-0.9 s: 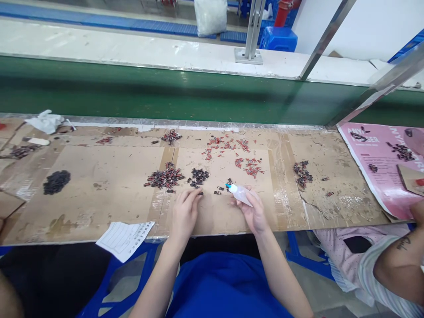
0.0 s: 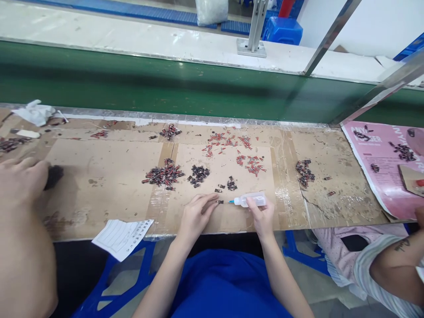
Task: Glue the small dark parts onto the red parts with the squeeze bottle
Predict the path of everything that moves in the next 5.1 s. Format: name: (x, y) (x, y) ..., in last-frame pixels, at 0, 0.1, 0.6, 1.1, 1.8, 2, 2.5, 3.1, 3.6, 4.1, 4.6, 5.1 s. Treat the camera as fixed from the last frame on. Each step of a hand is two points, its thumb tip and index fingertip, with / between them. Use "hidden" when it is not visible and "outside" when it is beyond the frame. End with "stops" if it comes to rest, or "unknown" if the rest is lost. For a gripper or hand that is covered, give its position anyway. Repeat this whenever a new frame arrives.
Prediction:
clear squeeze bottle with teal tip: (251, 201) (247, 199) (244, 195) (244, 194) (243, 195) (244, 195) (253, 196) (257, 197) stops
small dark part: (220, 201) (221, 201) (221, 201) (221, 201) (221, 200) (221, 200) (220, 200) (217, 201) (228, 198) (230, 203) (231, 206) (233, 209)
small red part: hidden hidden hidden hidden hidden hidden hidden (260, 169) (232, 196) (232, 204) (233, 205) (233, 208)
left hand: (216, 201)/(220, 196) (217, 202)/(220, 196) (217, 203)/(220, 197) (217, 203)/(220, 199) (218, 202)/(219, 199) (218, 202)/(220, 199) (216, 203)/(217, 198) (216, 205)/(211, 198) (226, 203)/(221, 192) (227, 208)/(223, 195) (229, 211)/(224, 197) (232, 212)/(223, 195)
right hand: (246, 196)/(246, 199) (243, 196)/(244, 202) (240, 195)/(240, 199) (243, 194)/(242, 201) (242, 194)/(242, 201) (243, 195)/(243, 200) (249, 196)/(250, 196) (265, 168)/(265, 170) (235, 199)/(231, 197) (232, 204)/(232, 202) (232, 206)/(233, 204) (235, 212)/(231, 208)

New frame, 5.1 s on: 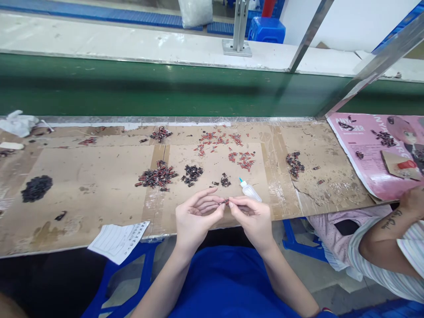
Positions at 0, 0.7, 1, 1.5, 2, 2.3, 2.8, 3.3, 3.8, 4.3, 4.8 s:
clear squeeze bottle with teal tip: (250, 191) (250, 191) (250, 191) (250, 191) (251, 192) (257, 189) (259, 187) (240, 190) stops
small dark part: (226, 201) (228, 200) (228, 200) (237, 196) hidden hidden hidden hidden hidden hidden hidden
small red part: (227, 201) (230, 200) (229, 200) (238, 196) hidden hidden hidden hidden hidden hidden hidden
small dark part: (212, 187) (212, 187) (212, 187) (212, 187) (213, 187) (216, 193) (206, 196) (213, 198) (217, 198) stops
left hand: (226, 204)/(217, 190) (228, 206)/(221, 193) (226, 203)/(221, 191) (229, 204)/(225, 187) (211, 188)/(217, 189) (210, 194)/(217, 197) (204, 193)/(203, 195) (209, 198)/(212, 198) (214, 200)/(216, 197) stops
right hand: (229, 204)/(225, 202) (232, 200)/(232, 195) (231, 202)/(229, 199) (242, 197)/(245, 193) (246, 196)/(254, 187) (248, 195)/(251, 188) (254, 188)/(252, 186) (240, 190)/(237, 193) (238, 193)/(237, 197) stops

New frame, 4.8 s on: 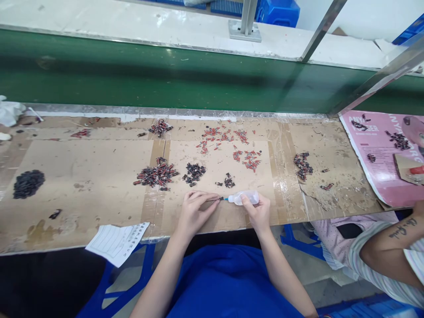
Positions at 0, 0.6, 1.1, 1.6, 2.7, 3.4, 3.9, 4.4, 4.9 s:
clear squeeze bottle with teal tip: (244, 198) (247, 197) (252, 201) (252, 201) (252, 201) (252, 201) (251, 206) (258, 197) (251, 194)
small dark part: (221, 198) (221, 198) (208, 191) (217, 194) (228, 197) (244, 192) hidden hidden hidden
small red part: hidden hidden hidden (253, 173) (230, 196) (245, 191) hidden hidden hidden
small dark part: (219, 184) (219, 184) (219, 184) (219, 184) (219, 184) (219, 184) (220, 184) (223, 196) (224, 196)
left hand: (217, 201)/(219, 199) (217, 200)/(218, 198) (205, 195)/(208, 191) (217, 197)/(217, 192) (230, 202)/(229, 198) (234, 198)/(231, 183) (217, 185)/(222, 185) (221, 199)/(222, 195) (221, 199)/(222, 195)
right hand: (241, 195)/(240, 201) (245, 194)/(243, 197) (260, 173)/(258, 174) (254, 174)/(254, 176) (232, 199)/(228, 199) (251, 191)/(247, 189) (243, 211)/(245, 195) (246, 199)/(250, 192) (242, 193)/(244, 195)

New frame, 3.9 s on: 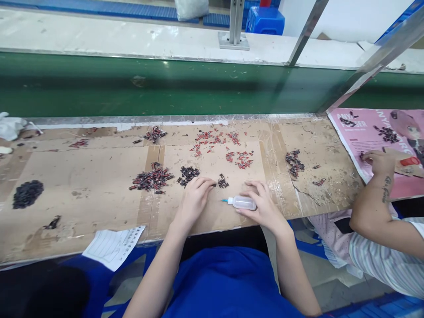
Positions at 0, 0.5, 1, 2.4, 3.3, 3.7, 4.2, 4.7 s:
clear squeeze bottle with teal tip: (243, 203) (249, 194) (242, 191) (242, 191) (248, 186) stops
small dark part: (214, 185) (218, 197) (219, 196) (219, 197) (209, 192) (211, 190) (220, 191) (223, 193)
small red part: hidden hidden hidden hidden (238, 164) (236, 169) (222, 190) (224, 192)
left hand: (211, 186)/(216, 185) (216, 200)/(217, 196) (216, 199)/(217, 195) (216, 199)/(217, 197) (208, 194)/(207, 192) (212, 192)/(211, 188) (222, 196)/(221, 192) (224, 199)/(224, 195)
right hand: (237, 209)/(239, 194) (239, 198)/(243, 191) (236, 192)/(238, 194) (238, 190)/(239, 193) (238, 163)/(237, 165) (234, 169)/(234, 171) (222, 189)/(224, 190) (224, 193)/(226, 192)

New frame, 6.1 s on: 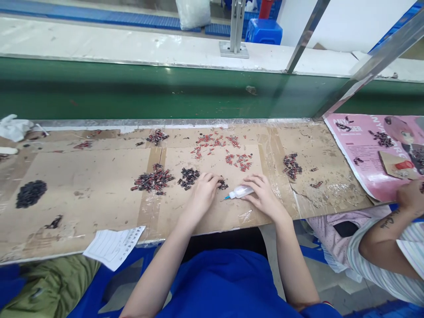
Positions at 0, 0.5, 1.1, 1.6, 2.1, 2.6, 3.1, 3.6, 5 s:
clear squeeze bottle with teal tip: (241, 192) (252, 191) (238, 192) (238, 192) (237, 193) (246, 190) (245, 186) stops
small dark part: (219, 182) (216, 197) (216, 198) (216, 198) (217, 198) (216, 197) (215, 198) (212, 195) (221, 197)
small red part: hidden hidden hidden hidden hidden hidden (249, 166) (250, 166) (223, 196)
left hand: (218, 182)/(223, 182) (212, 197)/(217, 195) (214, 201)/(213, 192) (214, 200)/(213, 194) (214, 200)/(214, 194) (214, 199)/(215, 197) (210, 198)/(213, 199) (209, 198)/(212, 195) (218, 201)/(221, 197)
right hand: (240, 198)/(239, 185) (249, 191)/(248, 190) (234, 190)/(236, 193) (236, 189)/(237, 194) (234, 190)/(235, 194) (245, 188)/(255, 181) (248, 163)/(246, 165) (250, 165)/(249, 166) (224, 198)/(220, 196)

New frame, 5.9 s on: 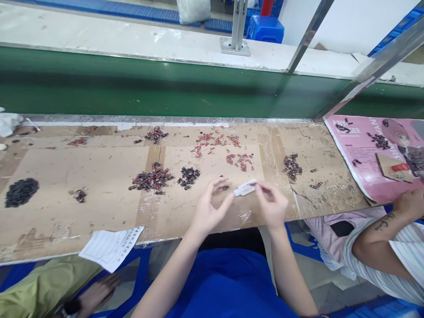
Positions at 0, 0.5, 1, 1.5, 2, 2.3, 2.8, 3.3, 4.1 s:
clear squeeze bottle with teal tip: (246, 188) (246, 189) (259, 196) (246, 192) (245, 193) (242, 195) (241, 194) (241, 194) (243, 197)
small dark part: hidden (223, 182) (217, 193) (217, 197) (218, 199) (218, 199) (219, 198) (219, 198) (214, 195)
left hand: (229, 193)/(227, 183) (221, 187)/(226, 186) (216, 196)/(218, 194) (215, 199)/(218, 198) (217, 201)/(220, 197) (216, 201)/(218, 195) (217, 201)/(219, 198) (217, 201)/(219, 199) (210, 197)/(213, 197)
right hand: (257, 187)/(254, 184) (246, 193)/(245, 183) (260, 191)/(252, 189) (244, 190)/(244, 194) (242, 191)/(243, 195) (240, 192)/(241, 196) (239, 192)/(239, 196) (238, 192)/(239, 196) (242, 192)/(249, 187)

